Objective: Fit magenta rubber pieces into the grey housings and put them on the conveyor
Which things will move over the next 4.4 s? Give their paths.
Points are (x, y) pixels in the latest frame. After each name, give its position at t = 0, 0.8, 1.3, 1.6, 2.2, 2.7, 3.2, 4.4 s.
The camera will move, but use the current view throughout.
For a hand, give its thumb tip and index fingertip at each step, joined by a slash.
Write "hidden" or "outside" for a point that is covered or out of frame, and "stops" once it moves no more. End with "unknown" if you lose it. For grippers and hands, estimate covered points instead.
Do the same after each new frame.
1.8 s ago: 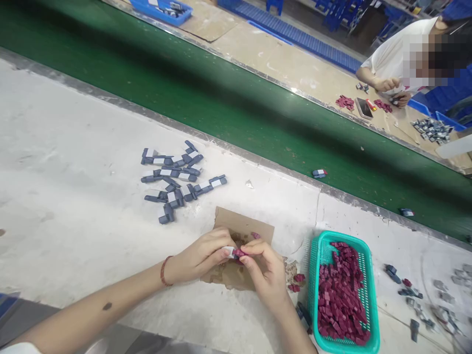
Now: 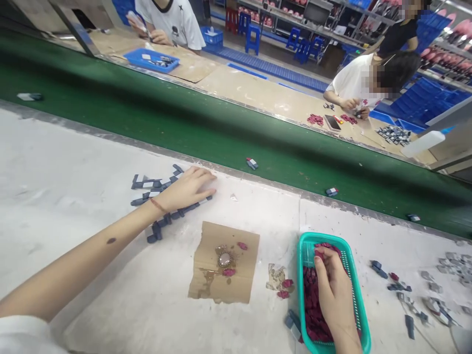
grey housing with white band: (207, 187) (211, 219) (207, 225) (206, 225) (207, 246) (212, 248) (212, 250) (219, 250)
magenta rubber piece: (319, 255) hidden hidden hidden (211, 242) (210, 238) (211, 239) (229, 248)
left hand: (217, 191)/(219, 181) (216, 223)/(216, 222) (211, 227)/(214, 216) (213, 231)/(217, 223) (215, 244)/(223, 238) (221, 261)/(221, 249) (221, 262)/(221, 252) (223, 266)/(221, 258)
right hand: (318, 257)/(313, 252) (225, 256)/(221, 267) (225, 257)/(220, 266) (224, 259)/(218, 266) (234, 241)/(235, 252) (238, 243)/(236, 254) (235, 249)/(230, 256) (228, 261)/(222, 261)

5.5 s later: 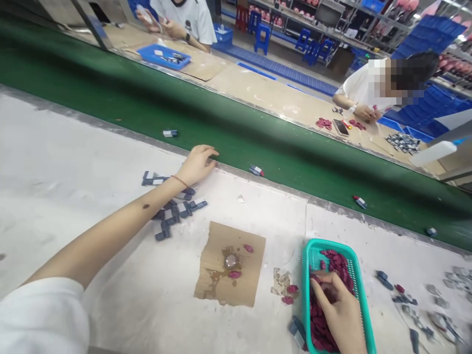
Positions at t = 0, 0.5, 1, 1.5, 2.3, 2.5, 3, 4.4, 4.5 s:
grey housing with white band: (170, 133) (186, 137) (208, 212) (206, 226) (213, 243) (212, 243) (213, 247) (267, 177) (267, 177)
magenta rubber piece: (314, 278) (283, 265) (213, 245) (213, 241) (213, 233) (214, 237) (218, 242) (273, 176) (273, 176)
magenta rubber piece: hidden hidden hidden hidden hidden hidden hidden (289, 268) (267, 264)
left hand: (215, 161)/(220, 157) (191, 138)/(191, 136) (222, 227)/(219, 222) (221, 243)/(226, 231) (221, 255)/(232, 252) (221, 256)/(233, 255) (223, 261)/(231, 264) (202, 173)/(206, 164) (196, 175)/(199, 166)
right hand: (313, 280)/(314, 283) (283, 263)/(282, 280) (228, 254)/(226, 273) (228, 255)/(224, 270) (236, 250)/(235, 262) (234, 251)/(231, 264) (229, 253)/(225, 266) (293, 271)/(289, 265) (272, 264)/(268, 269)

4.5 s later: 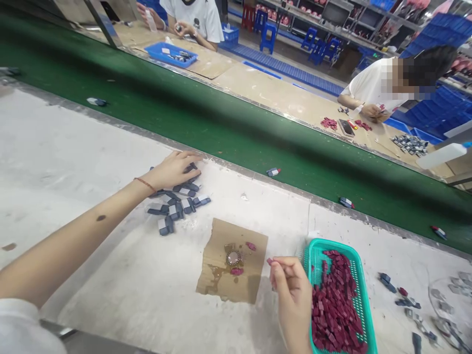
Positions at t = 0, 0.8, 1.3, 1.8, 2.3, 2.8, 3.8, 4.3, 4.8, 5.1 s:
grey housing with white band: hidden (188, 165) (214, 221) (216, 228) (221, 245) (221, 248) (272, 175) (278, 173) stops
magenta rubber piece: (270, 262) (221, 251) (225, 246) (230, 241) (231, 243) (228, 247) (282, 176) (282, 170) stops
grey housing with white band: (195, 177) (195, 177) (195, 177) (195, 177) (195, 177) (195, 177) (195, 177) (191, 180) (186, 183) (183, 176)
magenta rubber piece: hidden hidden hidden hidden hidden hidden hidden (302, 272) (237, 254) (230, 253)
left hand: (200, 172)/(203, 163) (197, 167)/(192, 165) (221, 229)/(224, 218) (226, 236)/(227, 230) (226, 254)/(229, 249) (226, 256)/(230, 254) (269, 174)/(269, 171) (214, 187)/(216, 181) (193, 190)/(203, 183) (197, 180)/(201, 174)
right hand: (275, 262)/(271, 267) (228, 251)/(229, 265) (228, 250)/(228, 264) (237, 243)/(237, 260) (243, 238)/(242, 255) (236, 247)/(231, 258) (316, 275)/(310, 274) (303, 270)/(297, 263) (239, 252)/(242, 267) (237, 252)/(235, 268)

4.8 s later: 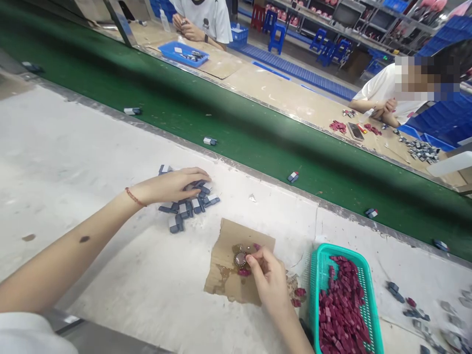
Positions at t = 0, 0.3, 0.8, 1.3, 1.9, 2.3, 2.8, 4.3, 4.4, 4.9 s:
grey housing with white band: (198, 183) (195, 176) (224, 225) (232, 238) (231, 253) (232, 257) (249, 263) (270, 166) stops
magenta rubber piece: (249, 258) (242, 255) (243, 254) (245, 252) (240, 255) (240, 258) (267, 268) (277, 166) stops
grey housing with white band: (210, 142) (210, 142) (210, 142) (210, 142) (210, 142) (210, 142) (210, 142) (223, 204) (218, 212) (222, 224)
left hand: (205, 190)/(213, 184) (210, 182)/(212, 175) (230, 224)/(232, 212) (237, 243)/(238, 238) (232, 251)/(234, 253) (235, 256)/(235, 257) (247, 268)/(244, 270) (235, 207)/(234, 206) (228, 213)/(231, 211) (233, 234)/(232, 229)
right hand: (249, 255)/(251, 270) (246, 254)/(244, 271) (243, 257)/(239, 269) (250, 250)/(253, 263) (250, 261)/(251, 265) (246, 264)/(247, 267) (245, 271)/(242, 276) (243, 259)/(237, 268) (244, 260)/(238, 268) (246, 262)/(236, 266)

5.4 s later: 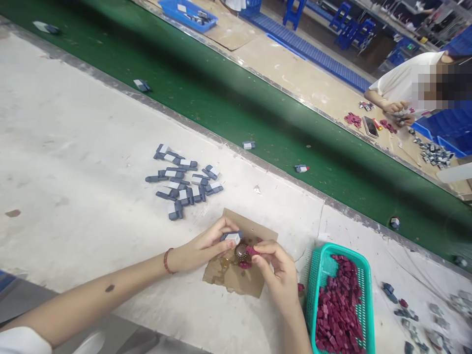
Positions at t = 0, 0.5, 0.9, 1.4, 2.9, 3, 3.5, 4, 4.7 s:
grey housing with white band: (232, 237) (234, 247) (234, 249) (254, 265) (371, 215) stops
magenta rubber piece: (251, 251) (245, 253) (245, 253) (273, 270) (300, 175) stops
grey housing with white band: (249, 146) (249, 146) (249, 146) (249, 146) (269, 220) (255, 225) (240, 229) (243, 237) (242, 253)
magenta rubber piece: hidden hidden hidden hidden (261, 265) (251, 259) (245, 251) (248, 251) (251, 253)
left hand: (235, 238)/(235, 236) (237, 244)/(234, 255) (239, 247)/(234, 256) (243, 267)/(240, 273) (268, 210)/(260, 212) (255, 215)/(250, 216) (243, 235)/(236, 226) (239, 240)/(244, 238) (239, 255)/(246, 256)
right hand: (256, 254)/(252, 253) (249, 256)/(243, 256) (245, 256)/(239, 258) (257, 266)/(246, 263) (254, 256)/(254, 265) (248, 254)/(247, 265) (247, 252)/(241, 266) (246, 251)/(243, 264) (256, 247)/(253, 254)

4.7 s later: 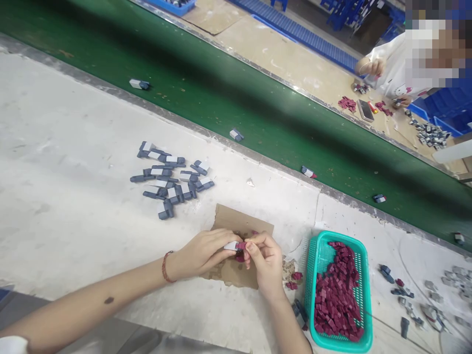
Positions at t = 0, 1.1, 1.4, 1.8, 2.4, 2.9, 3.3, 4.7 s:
grey housing with white band: (230, 247) (275, 226) (310, 172) (329, 180) stops
magenta rubber piece: (240, 246) (290, 228) (319, 172) (331, 174) stops
grey housing with white band: (236, 135) (236, 135) (236, 135) (289, 157) (278, 200) (228, 220) (221, 216) (226, 248)
magenta rubber piece: hidden hidden hidden (325, 290) (330, 291) (254, 253) (240, 242) (241, 246)
left hand: (233, 248)/(241, 249) (265, 228)/(262, 222) (299, 171)/(298, 168) (279, 160)/(281, 156) (274, 198)/(268, 195) (238, 227)/(237, 218) (234, 226)/(239, 215) (232, 243)/(223, 254)
right hand: (248, 240)/(247, 247) (324, 273)/(315, 267) (333, 294)/(319, 286) (329, 293)/(330, 300) (332, 295)/(324, 287) (259, 256)/(254, 254) (242, 251)/(230, 249) (246, 248)/(243, 246)

